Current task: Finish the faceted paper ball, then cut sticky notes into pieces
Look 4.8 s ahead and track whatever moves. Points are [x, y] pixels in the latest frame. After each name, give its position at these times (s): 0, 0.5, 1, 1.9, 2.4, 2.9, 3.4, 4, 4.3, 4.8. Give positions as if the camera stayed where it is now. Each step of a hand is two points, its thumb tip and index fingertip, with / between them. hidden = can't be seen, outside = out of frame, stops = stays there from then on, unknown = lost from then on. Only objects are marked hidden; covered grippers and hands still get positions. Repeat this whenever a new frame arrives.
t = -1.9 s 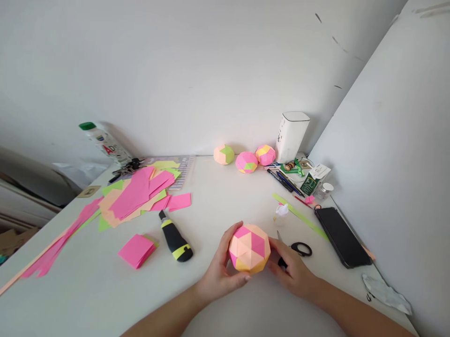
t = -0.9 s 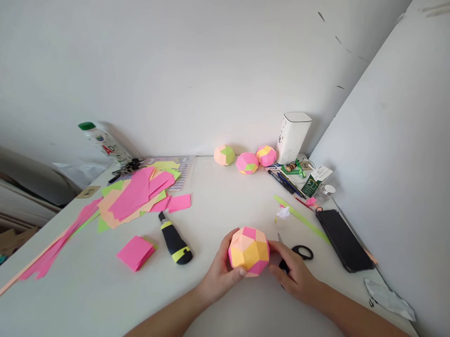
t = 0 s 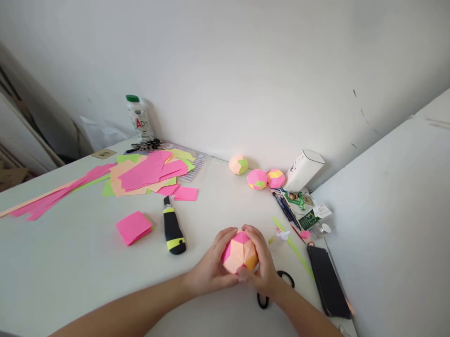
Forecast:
left hand: [241, 278]/[240, 232] [239, 262]/[237, 226] [228, 249]/[239, 226] [235, 259]/[244, 231] [228, 246]/[240, 229] [238, 261]/[239, 229] [238, 260]/[241, 232] [236, 261]/[242, 232] [232, 249]/[242, 232] [229, 247]/[242, 233]
right hand: [240, 271]/[246, 234] [241, 255]/[245, 232] [241, 256]/[241, 235] [240, 255]/[239, 241] [245, 253]/[240, 235] [238, 267]/[244, 235] [238, 266]/[239, 241] [243, 260]/[240, 238] [242, 261]/[238, 240] [241, 263]/[235, 246]

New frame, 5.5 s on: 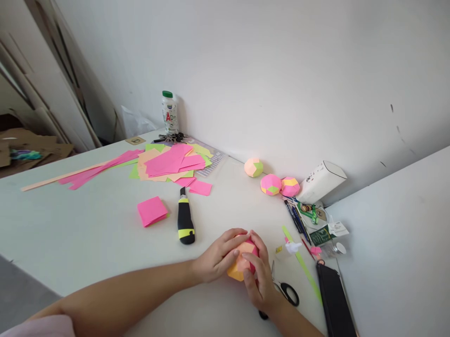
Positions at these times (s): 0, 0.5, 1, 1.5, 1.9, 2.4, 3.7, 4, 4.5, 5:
left hand: [239, 249]/[253, 238] [239, 252]/[253, 237] [243, 262]/[252, 240] [240, 251]/[254, 237] [239, 248]/[254, 235] [239, 248]/[254, 236] [237, 236]/[246, 232] stops
right hand: [248, 268]/[241, 257] [248, 268]/[242, 259] [248, 268]/[244, 254] [248, 269]/[246, 248] [247, 269]/[246, 248] [246, 269]/[242, 253] stops

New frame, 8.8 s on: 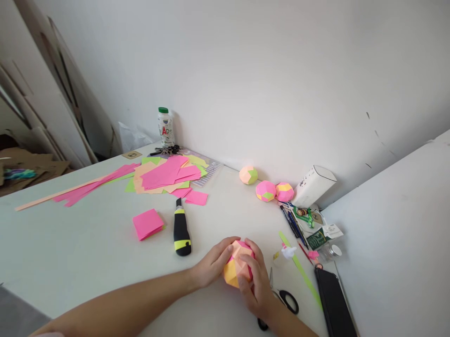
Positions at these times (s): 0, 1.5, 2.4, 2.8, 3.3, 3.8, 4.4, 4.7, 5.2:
pink, peach and orange faceted paper ball: [239, 264] [239, 264] [244, 254] [243, 260] [242, 264] [244, 259] [240, 263] stops
left hand: [234, 243]/[243, 242] [234, 243]/[243, 242] [239, 258]/[237, 232] [240, 283]/[242, 237] [240, 278]/[243, 236] [244, 278]/[242, 239] [244, 290]/[243, 239] [245, 290]/[244, 241] [245, 293]/[245, 242]
right hand: [242, 274]/[239, 259] [243, 274]/[241, 258] [256, 259]/[257, 238] [244, 268]/[251, 240] [249, 270]/[256, 241] [253, 260]/[258, 240] [242, 273]/[247, 244] [244, 273]/[246, 247] [244, 273]/[243, 251]

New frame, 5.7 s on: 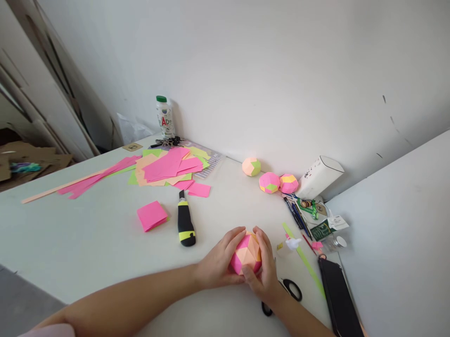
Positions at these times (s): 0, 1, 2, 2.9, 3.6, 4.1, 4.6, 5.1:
pink, peach and orange faceted paper ball: [246, 255] [247, 252] [242, 244] stops
left hand: [250, 277]/[248, 233] [243, 271]/[247, 226] [234, 236]/[240, 222] [242, 253]/[241, 221] [243, 248]/[239, 220] [240, 243]/[240, 221] stops
right hand: [246, 264]/[257, 233] [252, 269]/[260, 233] [245, 261]/[258, 232] [242, 261]/[258, 230] [240, 257]/[256, 228] stops

